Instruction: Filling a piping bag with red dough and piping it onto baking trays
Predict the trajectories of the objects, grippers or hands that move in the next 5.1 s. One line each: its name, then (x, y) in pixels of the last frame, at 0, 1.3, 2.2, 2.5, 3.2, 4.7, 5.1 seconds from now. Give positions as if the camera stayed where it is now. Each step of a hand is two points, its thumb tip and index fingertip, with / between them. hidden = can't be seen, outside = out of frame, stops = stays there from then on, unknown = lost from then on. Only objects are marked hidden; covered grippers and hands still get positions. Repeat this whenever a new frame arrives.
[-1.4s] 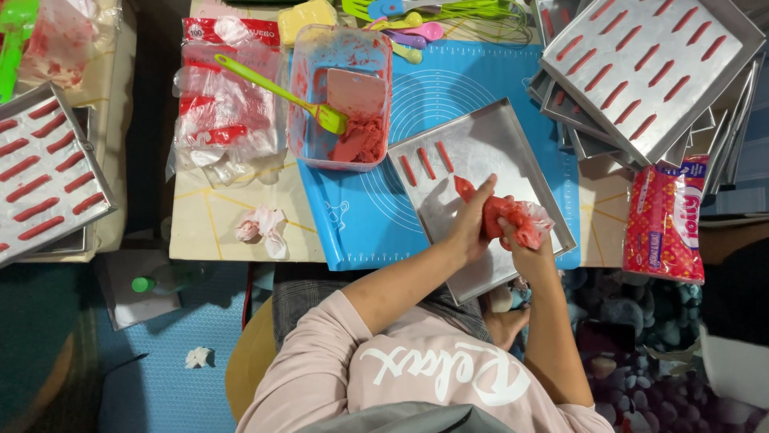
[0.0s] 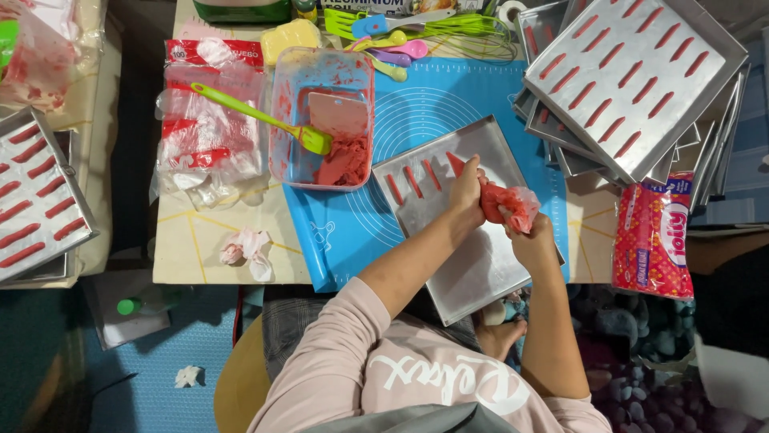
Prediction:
piping bag of red dough: (495, 200) (497, 204) (462, 112) (443, 94) (435, 96) (461, 82) (463, 83)
lime green spatula: (267, 118) (267, 118) (267, 118) (281, 110) (308, 47) (310, 44) (332, 40)
left hand: (475, 155)/(475, 177) (477, 158)/(477, 179) (276, 108)/(227, 88) (272, 94)/(270, 81) (304, 33)/(304, 19) (294, 24)/(283, 4) (318, 21)/(313, 6)
right hand: (506, 217)/(509, 229) (500, 213)/(503, 230) (464, 114)/(472, 133) (451, 95)/(455, 105) (444, 97)/(443, 100) (478, 79)/(474, 73) (477, 80)/(477, 75)

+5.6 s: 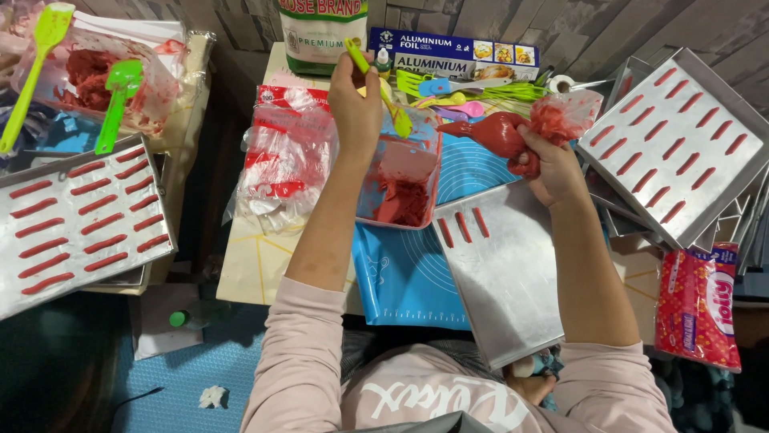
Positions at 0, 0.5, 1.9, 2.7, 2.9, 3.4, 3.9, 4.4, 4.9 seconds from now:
piping bag of red dough: (509, 133) (541, 155) (543, 242) (542, 243) (542, 244) (543, 246) (545, 249) (547, 254) (548, 259)
lime green spatula: (380, 89) (345, 125) (352, 124) stops
left hand: (373, 72)/(372, 60) (336, 109)/(314, 91) (514, 200)/(526, 218) (513, 204)/(525, 221) (513, 205)/(525, 221) (514, 206)/(526, 222) (513, 210)/(525, 226) (514, 213)/(526, 229) (516, 218)/(527, 235)
right hand: (529, 132)/(527, 129) (563, 158)/(549, 144) (548, 241)/(555, 246) (547, 242)/(555, 249) (548, 242)/(555, 249) (549, 245)/(556, 252) (550, 250)/(559, 256) (552, 255)/(561, 260) (554, 261)/(563, 266)

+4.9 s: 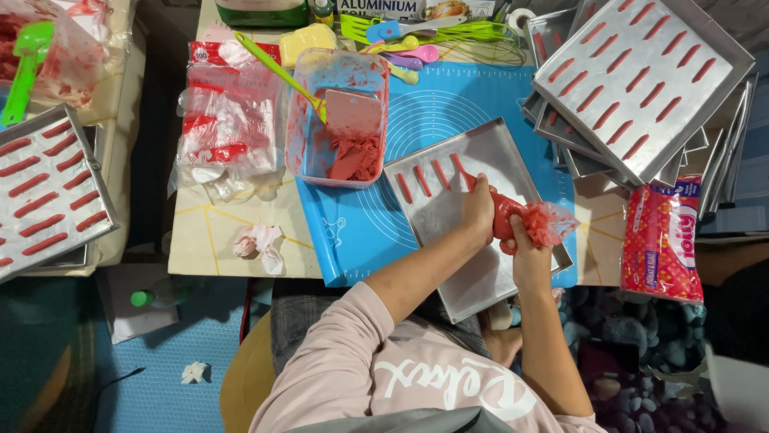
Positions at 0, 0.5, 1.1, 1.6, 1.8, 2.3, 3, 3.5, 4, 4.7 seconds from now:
piping bag of red dough: (512, 215) (514, 222) (515, 225) (517, 226) (524, 226) (522, 189) (524, 189) (524, 191) (527, 196) (530, 204)
left hand: (480, 175)/(492, 192) (485, 179)/(495, 196) (487, 182)/(498, 198) (491, 184)/(500, 200) (492, 179)/(510, 199) (485, 154)/(489, 165) (486, 154)/(496, 167) (487, 154)/(498, 167) (490, 156)/(505, 168) (494, 165)/(511, 178)
right hand: (517, 216)/(526, 221) (521, 224)/(530, 230) (519, 226)/(529, 232) (523, 228)/(534, 234) (535, 227)/(545, 235) (529, 186)/(538, 193) (530, 187)/(538, 193) (531, 189)/(539, 195) (536, 193)/(544, 199) (538, 201)/(546, 209)

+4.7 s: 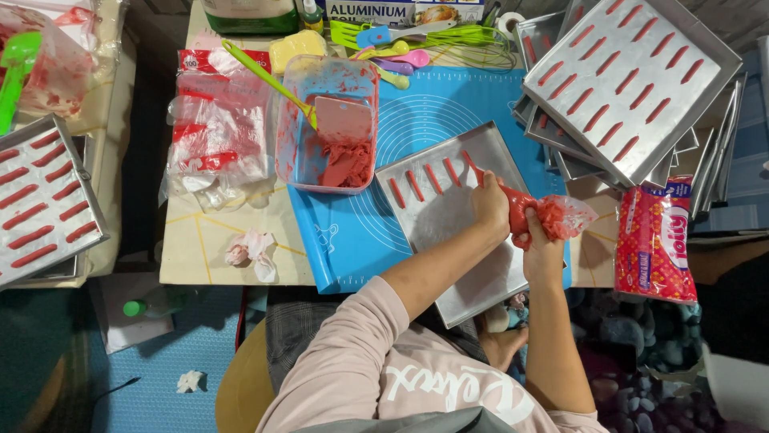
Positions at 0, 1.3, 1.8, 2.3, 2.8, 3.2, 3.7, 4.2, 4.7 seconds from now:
piping bag of red dough: (524, 209) (528, 217) (534, 219) (535, 188) (534, 185) (534, 186) (538, 190) (542, 197) (544, 204)
left hand: (487, 171)/(504, 184) (492, 178)/(505, 191) (496, 176)/(520, 185) (492, 149)/(511, 156) (491, 148)/(509, 155) (492, 151)/(510, 159) (496, 152)/(516, 161) (500, 157)/(519, 165) (502, 163)/(520, 174)
right hand: (532, 207)/(540, 214) (533, 211)/(543, 223) (546, 216)/(555, 228) (545, 179)/(552, 190) (541, 179)/(551, 192) (543, 178)/(551, 192) (549, 180)/(556, 195) (552, 188)/(558, 200) (550, 199)/(559, 208)

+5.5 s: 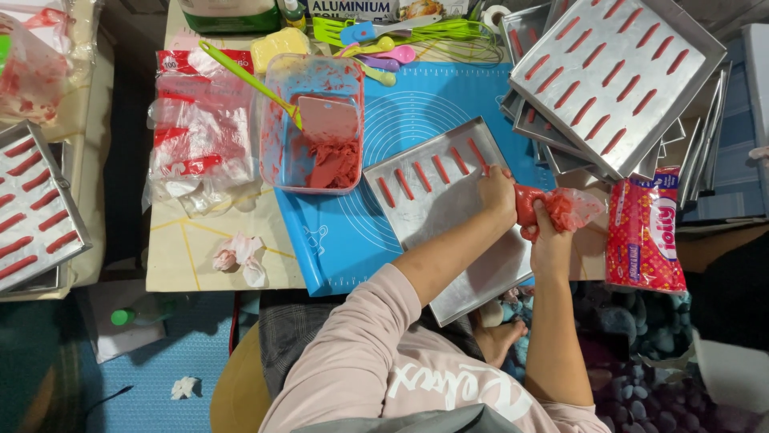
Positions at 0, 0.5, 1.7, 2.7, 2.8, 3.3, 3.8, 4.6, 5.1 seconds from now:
piping bag of red dough: (532, 204) (527, 241) (462, 273) (454, 273) (454, 274) (455, 276) (458, 280) (465, 294) (468, 302)
left hand: (493, 166)/(508, 175) (545, 215)/(518, 202) (450, 224)/(455, 242) (436, 221)/(433, 246) (435, 221)/(433, 246) (434, 223)/(435, 249) (436, 227)/(436, 253) (444, 239)/(442, 268) (447, 246)/(445, 275)
right hand: (540, 199)/(547, 204) (534, 233)/(533, 245) (471, 272)/(471, 282) (456, 273)/(461, 296) (456, 274)/(462, 293) (459, 274)/(466, 296) (460, 277)/(466, 299) (470, 295)/(475, 314) (470, 301)/(475, 326)

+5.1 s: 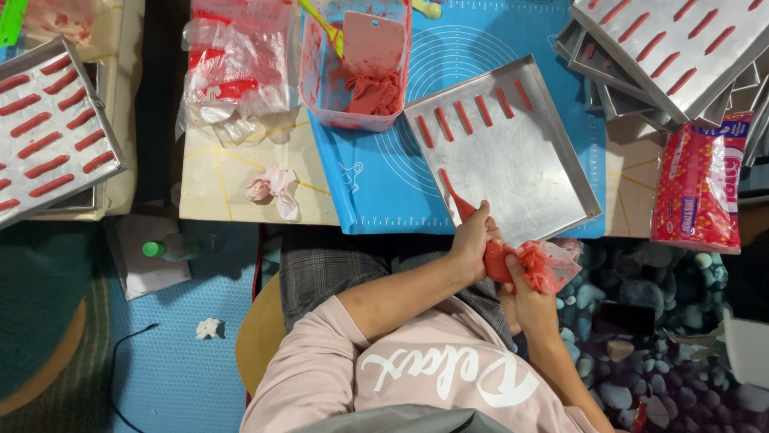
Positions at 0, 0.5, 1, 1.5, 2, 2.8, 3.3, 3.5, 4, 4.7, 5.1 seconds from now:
piping bag of red dough: (502, 257) (502, 260) (505, 260) (519, 226) (512, 222) (511, 224) (514, 230) (515, 232) (517, 241) (515, 252) (514, 254)
left hand: (482, 202)/(479, 230) (485, 202)/(480, 232) (486, 205)/(481, 233) (494, 164)/(502, 192) (483, 165)/(492, 189) (484, 168)/(493, 193) (485, 172)/(493, 199) (486, 174)/(493, 202) (488, 183)/(494, 213) (491, 190)/(495, 220) (492, 192)/(496, 222)
right hand: (506, 255)/(509, 281) (508, 256)/(509, 283) (507, 259)/(510, 281) (526, 221)/(528, 240) (518, 214)/(521, 235) (519, 216)/(524, 236) (521, 222)/(526, 241) (522, 225)/(528, 244) (521, 234)/(526, 255) (521, 246)/(522, 271) (522, 251)/(526, 271)

